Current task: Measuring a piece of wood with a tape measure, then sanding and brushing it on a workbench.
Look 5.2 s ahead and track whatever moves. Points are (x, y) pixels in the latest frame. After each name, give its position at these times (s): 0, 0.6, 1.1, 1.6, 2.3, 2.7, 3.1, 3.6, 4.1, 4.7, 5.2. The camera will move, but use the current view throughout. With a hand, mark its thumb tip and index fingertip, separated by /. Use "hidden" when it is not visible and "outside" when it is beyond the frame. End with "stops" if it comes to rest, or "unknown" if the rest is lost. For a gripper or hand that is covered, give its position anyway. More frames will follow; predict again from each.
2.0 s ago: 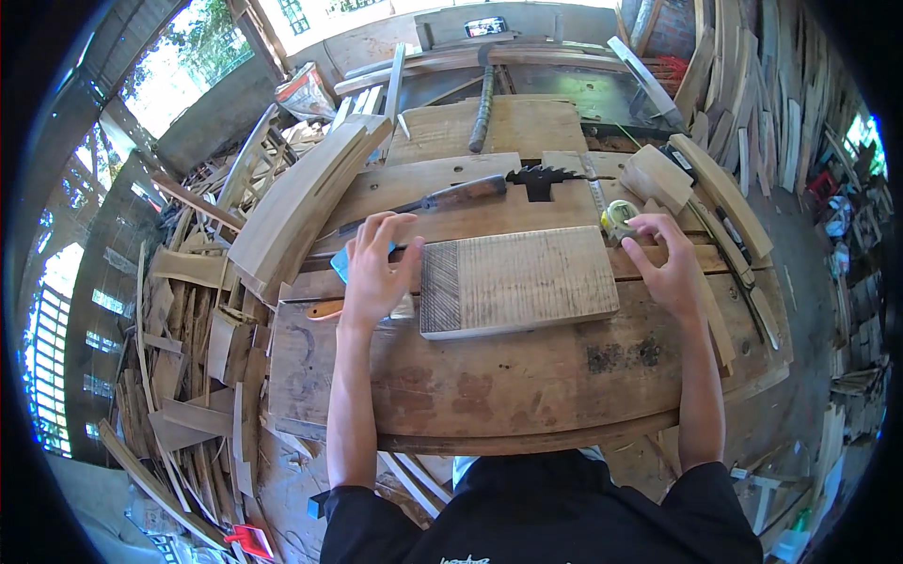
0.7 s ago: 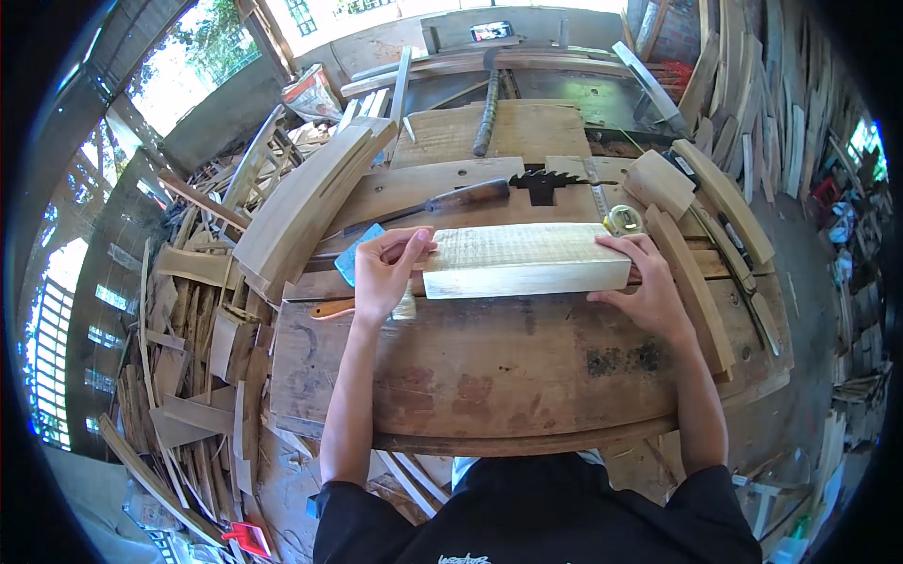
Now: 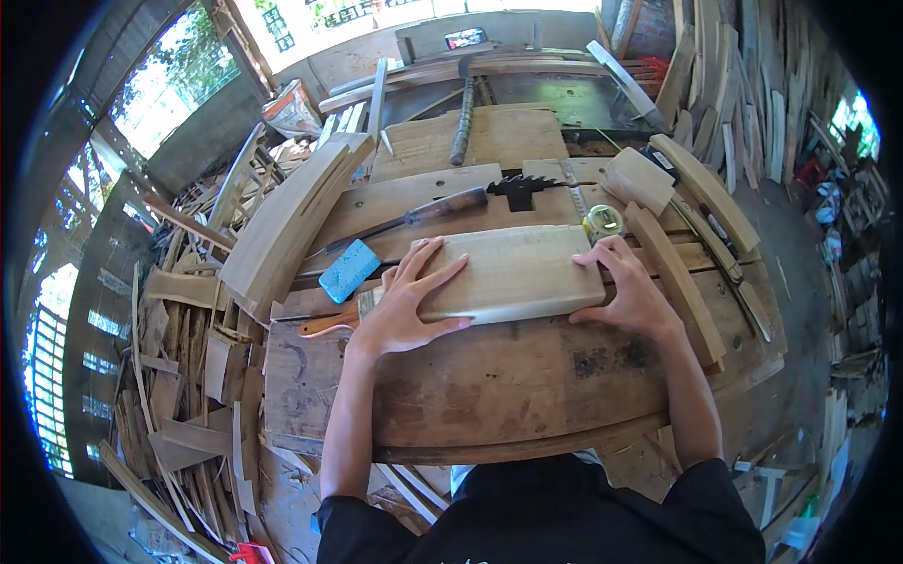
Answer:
rectangular wooden block: (511, 274) (495, 275) (495, 275) (498, 282) (472, 328) stops
chisel with dark wooden handle: (409, 217) (404, 219) (587, 285) (521, 251) (546, 309) (588, 316) (628, 309) (642, 307) (627, 302) (564, 296) (527, 297)
curved wooden stick with notched end: (677, 282) (681, 268) (718, 255) (663, 291) (670, 309) (699, 304) (789, 321) (769, 308) (756, 300) (712, 312) (667, 325)
left hand: (467, 328)/(466, 261) (452, 217)/(443, 194) (643, 299)/(659, 258) (576, 274)/(551, 225) (595, 316)/(614, 282) (659, 311)/(670, 276) (722, 299)/(708, 265) (723, 303)/(735, 239) (705, 305)/(720, 251) (646, 308)/(627, 263) (611, 313)/(593, 270)
right hand: (575, 320)/(581, 260) (658, 301)/(682, 257) (710, 285)/(712, 272) (667, 304)/(664, 286) (658, 329)/(658, 303) (699, 335)/(685, 318) (784, 349)/(753, 327) (764, 345)/(744, 320) (771, 344)/(754, 321) (702, 354)/(715, 304) (682, 368)/(692, 318)

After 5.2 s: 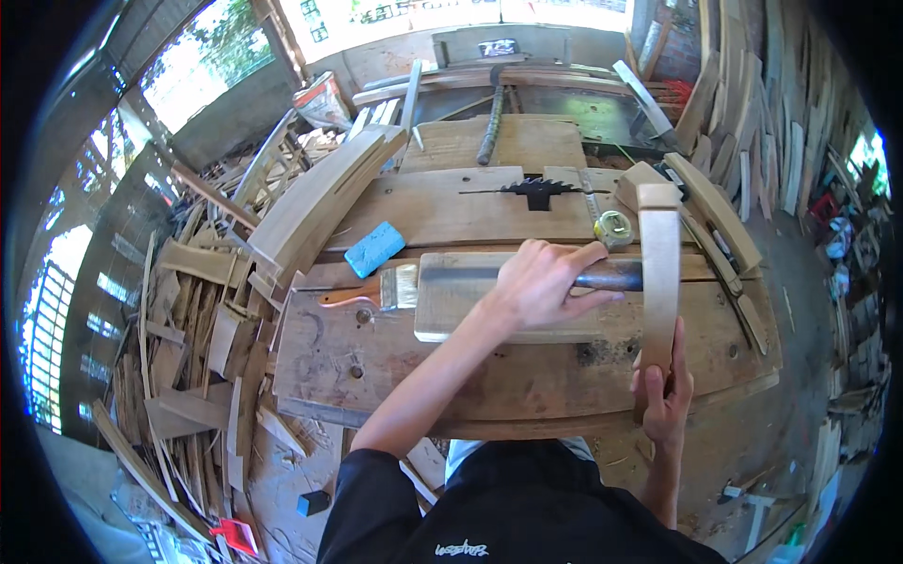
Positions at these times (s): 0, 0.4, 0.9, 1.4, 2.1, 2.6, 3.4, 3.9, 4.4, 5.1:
chisel with dark wooden handle: (539, 275) (542, 315) (516, 293) (538, 255) (543, 250) (576, 257) (536, 237) (546, 246) (531, 245) (607, 267)
curved wooden stick with notched end: (659, 296) (694, 319) (616, 334) (652, 280) (663, 265) (716, 267) (660, 247) (720, 261) (684, 258) (753, 281)
left hand: (613, 302)/(599, 262) (603, 332)/(583, 319) (569, 319)/(576, 287) (574, 264)/(570, 246) (591, 252)/(584, 231) (636, 256)/(629, 233) (589, 232)/(580, 211) (596, 243)/(595, 218) (580, 247)/(581, 216) (656, 265)/(656, 238)
right hand: (678, 361)/(689, 317) (654, 392)/(689, 342) (616, 406)/(641, 380) (637, 366)/(674, 326) (649, 350)/(681, 300) (719, 328)/(732, 284) (673, 331)/(690, 273) (691, 325)/(706, 278) (684, 326)/(700, 275) (750, 338)/(753, 296)

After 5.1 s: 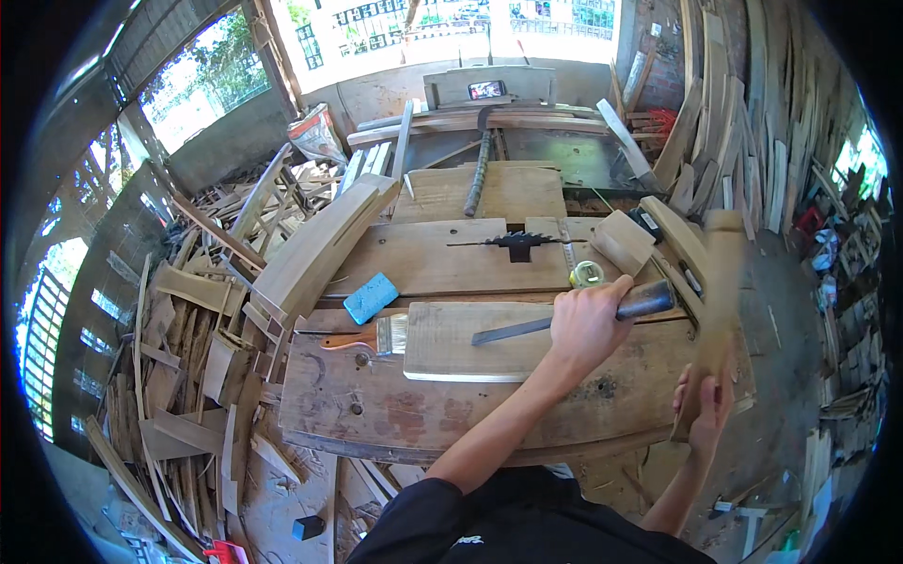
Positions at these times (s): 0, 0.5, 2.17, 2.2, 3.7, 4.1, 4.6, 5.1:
chisel with dark wooden handle: (578, 317) (555, 315) (562, 329) (550, 324) (514, 340) (494, 329) (459, 311) (500, 345)
curved wooden stick with notched end: (715, 324) (667, 334) (673, 327) (663, 328) (615, 393) (591, 378) (547, 352) (642, 383)
left hand: (623, 314)/(624, 291) (600, 310)/(604, 291) (604, 323)/(609, 302) (598, 319)/(604, 298) (551, 368)/(554, 339) (534, 351)/(530, 333) (504, 333)/(507, 314) (531, 367)/(536, 338)
right hand: (710, 376)/(717, 336) (681, 381)/(693, 341) (711, 378)/(711, 345) (697, 380)/(699, 344) (598, 440)/(625, 419) (581, 437)/(598, 413) (569, 423)/(578, 387) (588, 436)/(616, 415)

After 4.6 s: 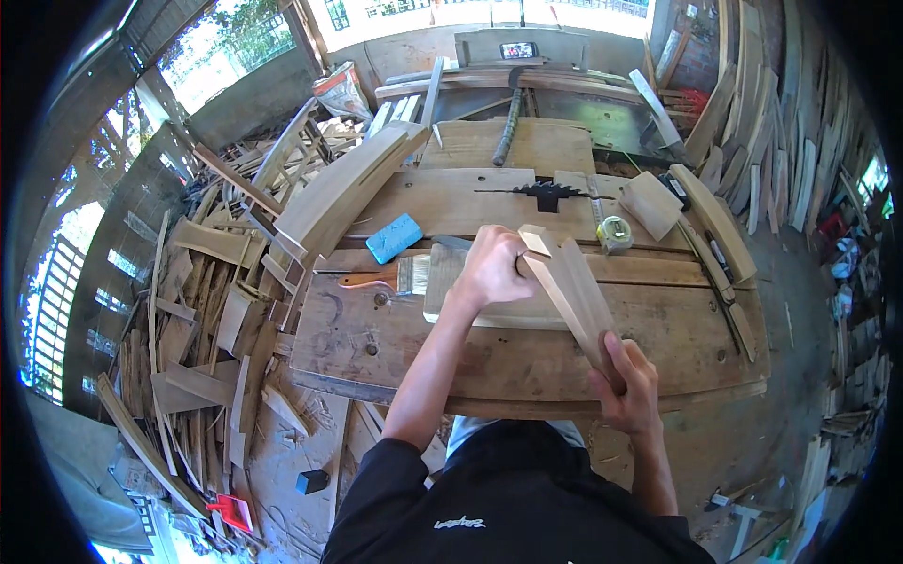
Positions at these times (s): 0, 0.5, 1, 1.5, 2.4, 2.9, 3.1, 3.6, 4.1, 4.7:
chisel with dark wooden handle: (490, 255) (528, 289) (524, 279) (514, 277) (525, 293) (507, 276) (511, 278) (482, 268) (441, 275) (324, 318)
curved wooden stick with notched end: (576, 303) (668, 345) (646, 357) (627, 331) (650, 356) (612, 304) (607, 316) (570, 307) (589, 278) (678, 259)
left hand: (533, 281)/(537, 262) (559, 315)/(566, 286) (545, 304)/(552, 280) (535, 299)/(540, 276) (558, 319)/(556, 298) (543, 302)/(541, 284) (542, 297)/(543, 280) (516, 285)/(513, 272) (486, 291)/(484, 277) (367, 311)/(345, 298)
right hand: (590, 382)/(604, 341) (609, 397)/(641, 374) (594, 386)/(615, 374) (590, 382)/(612, 355) (600, 402)/(641, 371) (600, 385)/(623, 349) (599, 380)/(637, 333) (581, 370)/(597, 342) (601, 344)/(618, 298) (680, 305)/(704, 268)

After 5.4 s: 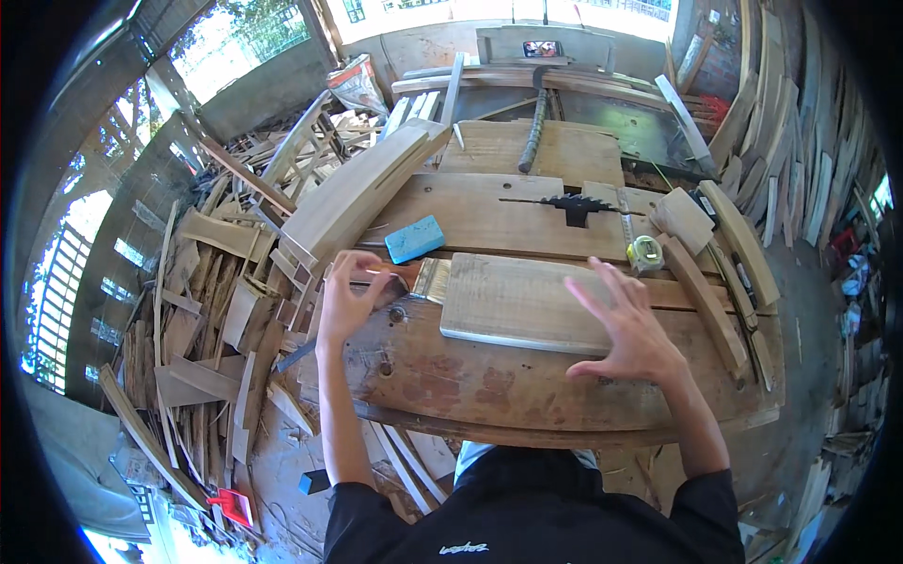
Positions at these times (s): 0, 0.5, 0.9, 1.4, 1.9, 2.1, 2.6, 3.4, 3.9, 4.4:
blue sanding sponge: (413, 238) (416, 241) (418, 237) (419, 236) (419, 239) (415, 221) (543, 271) (563, 276) (605, 311) (519, 246)
left hand: (388, 275)/(377, 261) (420, 241)/(405, 233) (406, 261)/(382, 240) (408, 261)/(386, 236) (420, 259)/(405, 225) (416, 249)/(405, 216) (548, 296)/(543, 264) (564, 301)/(577, 267) (586, 324)/(612, 302) (519, 274)/(536, 250)
right hand: (571, 362)/(579, 272) (591, 347)/(562, 263) (594, 349)/(566, 266) (593, 347)/(566, 265) (584, 350)/(575, 266) (584, 351)/(575, 266) (577, 337)/(598, 240) (594, 347)/(604, 245) (603, 347)/(605, 248) (607, 344)/(605, 247)

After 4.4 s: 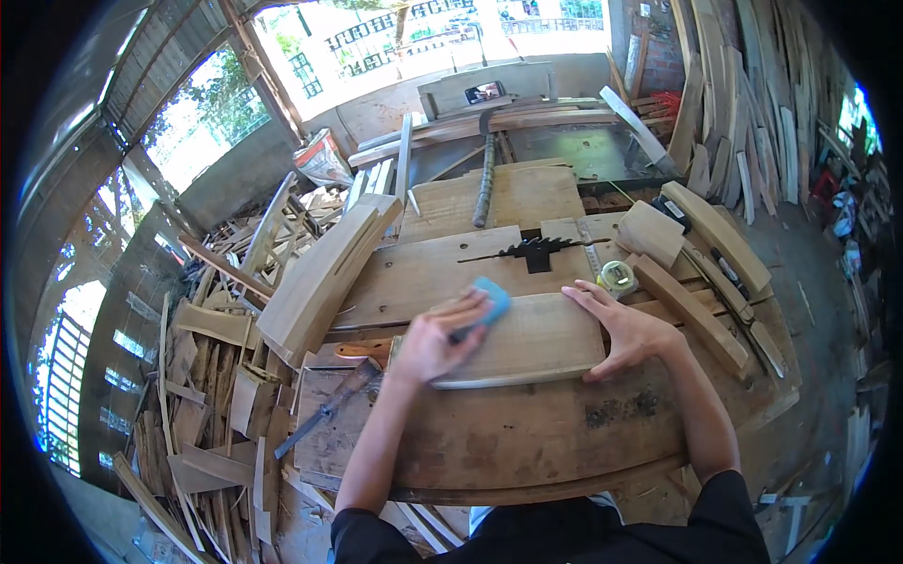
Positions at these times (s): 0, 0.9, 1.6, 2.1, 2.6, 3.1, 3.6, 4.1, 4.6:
blue sanding sponge: (480, 307) (526, 350) (552, 312) (537, 345) (488, 376) (498, 360) (523, 361) (538, 326) (573, 318)
left hand: (485, 336)/(496, 308) (509, 367)/(524, 344) (547, 344)/(567, 306) (516, 369)/(536, 332) (466, 402)/(494, 372) (480, 390)/(509, 360) (499, 386)/(528, 356) (530, 359)/(558, 325) (576, 365)/(595, 324)
right hand: (590, 384)/(569, 287) (592, 382)/(571, 282) (590, 380)/(584, 275) (588, 381)/(574, 284) (588, 381)/(575, 284) (586, 379)/(574, 283) (588, 383)/(577, 284) (585, 380)/(576, 280) (604, 381)/(590, 271)

